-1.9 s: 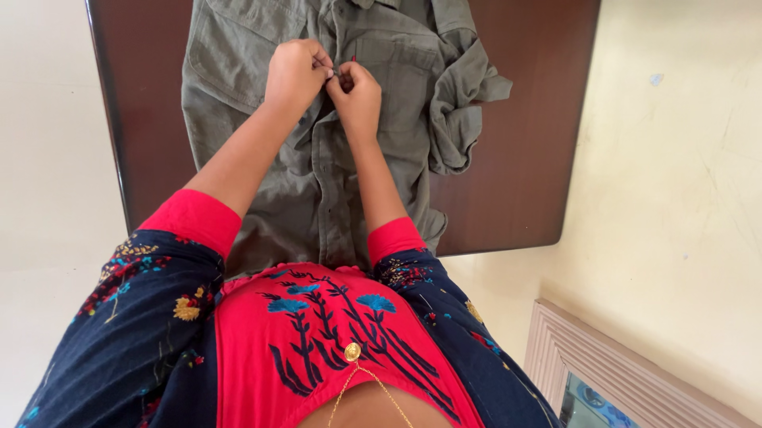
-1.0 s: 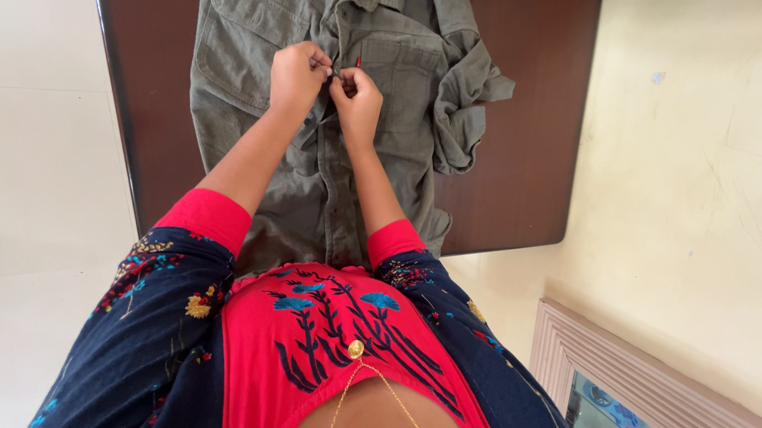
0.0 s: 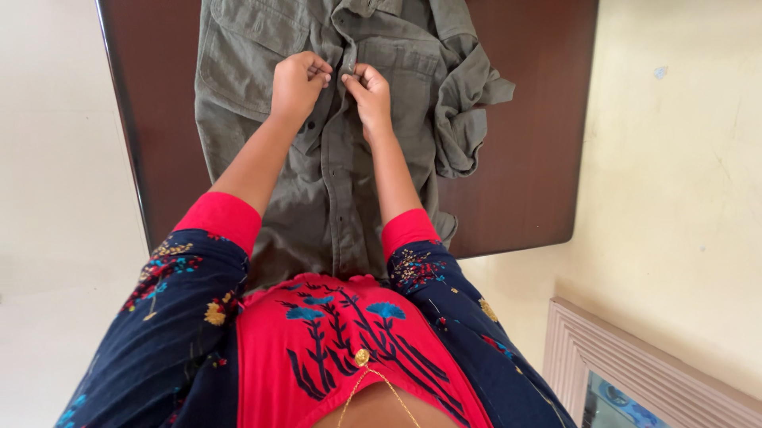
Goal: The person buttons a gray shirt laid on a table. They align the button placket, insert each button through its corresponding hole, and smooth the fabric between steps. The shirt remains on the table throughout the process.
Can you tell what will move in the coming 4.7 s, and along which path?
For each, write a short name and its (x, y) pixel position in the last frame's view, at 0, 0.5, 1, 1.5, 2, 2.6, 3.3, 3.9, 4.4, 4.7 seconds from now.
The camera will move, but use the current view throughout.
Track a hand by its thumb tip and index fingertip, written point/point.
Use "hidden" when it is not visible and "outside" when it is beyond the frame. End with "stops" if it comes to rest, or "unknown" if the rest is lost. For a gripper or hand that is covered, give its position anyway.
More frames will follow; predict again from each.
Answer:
gray button-up shirt: (333, 131) (334, 135) (335, 132) (334, 131) (335, 134) (333, 129) (332, 128) (333, 140) (320, 160) (321, 148)
left hand: (325, 76)/(326, 71) (321, 72)/(323, 66) (322, 76)/(322, 71) (330, 74)/(328, 69) (328, 75)/(323, 70) (330, 71)/(322, 72) (324, 73)/(316, 66) (318, 104)/(312, 90) (302, 130)/(304, 119) (314, 122)/(308, 119)
right hand: (344, 76)/(345, 76) (350, 75)/(348, 64) (366, 73)/(362, 71) (341, 76)/(339, 78) (346, 78)/(339, 81) (335, 79)/(336, 78) (335, 71)/(333, 73) (352, 109)/(356, 107) (317, 125)/(336, 120) (332, 119)/(338, 118)

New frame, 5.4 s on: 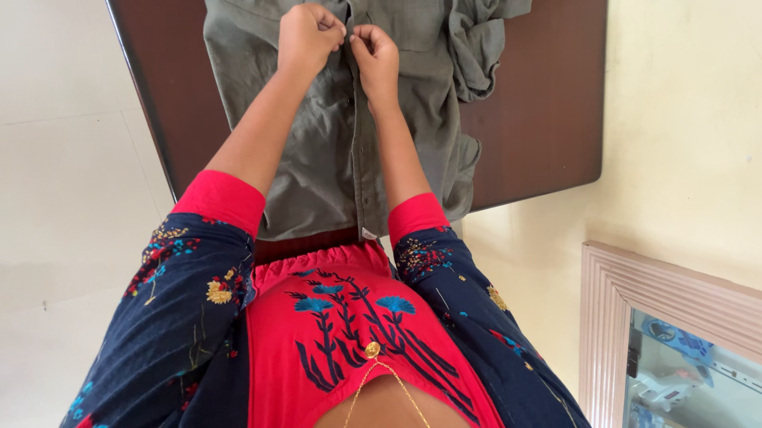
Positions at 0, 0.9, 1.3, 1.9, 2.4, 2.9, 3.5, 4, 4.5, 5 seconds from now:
left hand: (338, 29)/(335, 30) (333, 44)/(328, 45) (345, 35)/(342, 36) (339, 39)/(338, 37) (342, 32)/(334, 38) (337, 32)/(328, 26) (336, 33)/(327, 18) (331, 51)/(325, 30) (315, 141)/(312, 111) (312, 128)/(309, 121)
right hand: (354, 37)/(352, 33) (368, 51)/(358, 48) (362, 46)/(354, 48) (354, 47)/(349, 44) (343, 46)/(343, 44) (341, 44)/(341, 45) (343, 41)/(344, 47) (352, 46)/(351, 50) (339, 115)/(355, 98) (375, 95)/(372, 98)

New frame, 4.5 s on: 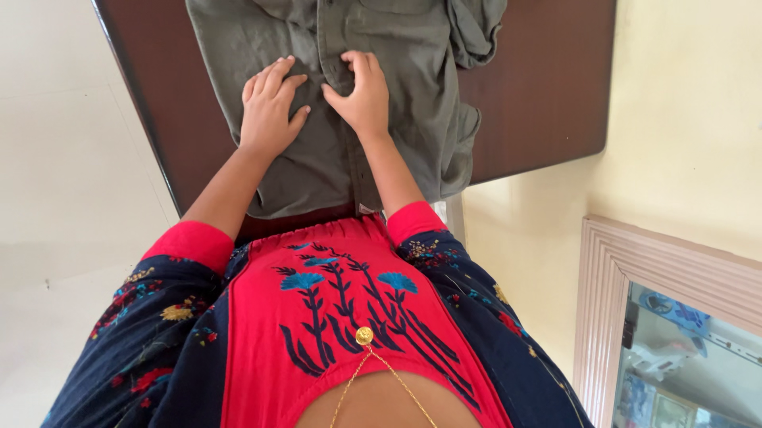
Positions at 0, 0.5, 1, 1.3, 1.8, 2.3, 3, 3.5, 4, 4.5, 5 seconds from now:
gray button-up shirt: (327, 48) (333, 46) (344, 42) (346, 43) (341, 63) (340, 53) (343, 40) (340, 42) (340, 50) (340, 37) (345, 18)
left hand: (306, 110)/(302, 78) (303, 97)/(299, 88) (343, 74)/(338, 67) (340, 75)/(336, 72) (334, 140)/(328, 133) (330, 83)/(323, 69) (332, 77)/(331, 69) (332, 74)/(329, 68) (338, 60)/(329, 62) (331, 62)/(319, 63) (327, 64)/(319, 57)
right hand: (331, 83)/(347, 63) (369, 61)/(366, 65) (366, 62)/(365, 66) (370, 62)/(368, 65) (370, 62)/(369, 69) (348, 75)/(355, 73) (350, 72)/(361, 70) (343, 75)/(352, 74) (344, 66)/(347, 70) (335, 66)/(344, 67) (336, 70)/(343, 68)

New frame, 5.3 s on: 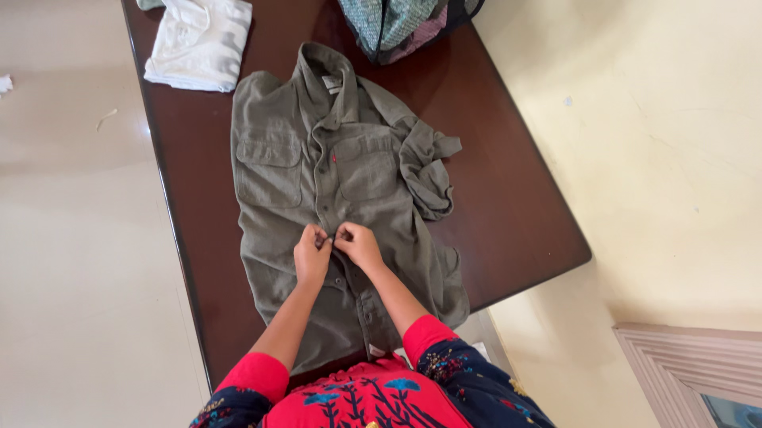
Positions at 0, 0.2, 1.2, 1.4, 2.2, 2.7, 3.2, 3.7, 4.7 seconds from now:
gray button-up shirt: (335, 208) (334, 207) (333, 212) (334, 214) (323, 197) (317, 200) (325, 223) (320, 226) (315, 198)
left hand: (329, 240)/(321, 236) (329, 240)/(317, 233) (328, 240)/(320, 228) (324, 268)/(310, 240) (299, 216)/(279, 187) (301, 294)/(293, 277) (279, 301)/(275, 300) (234, 333)/(235, 333) (305, 223)/(310, 217)
right hand: (334, 240)/(339, 238) (334, 242)/(339, 238) (339, 238)/(341, 236) (345, 273)/(357, 247) (326, 223)/(344, 184) (346, 313)/(345, 286) (355, 293)/(356, 280) (373, 269)/(373, 265) (310, 236)/(322, 220)

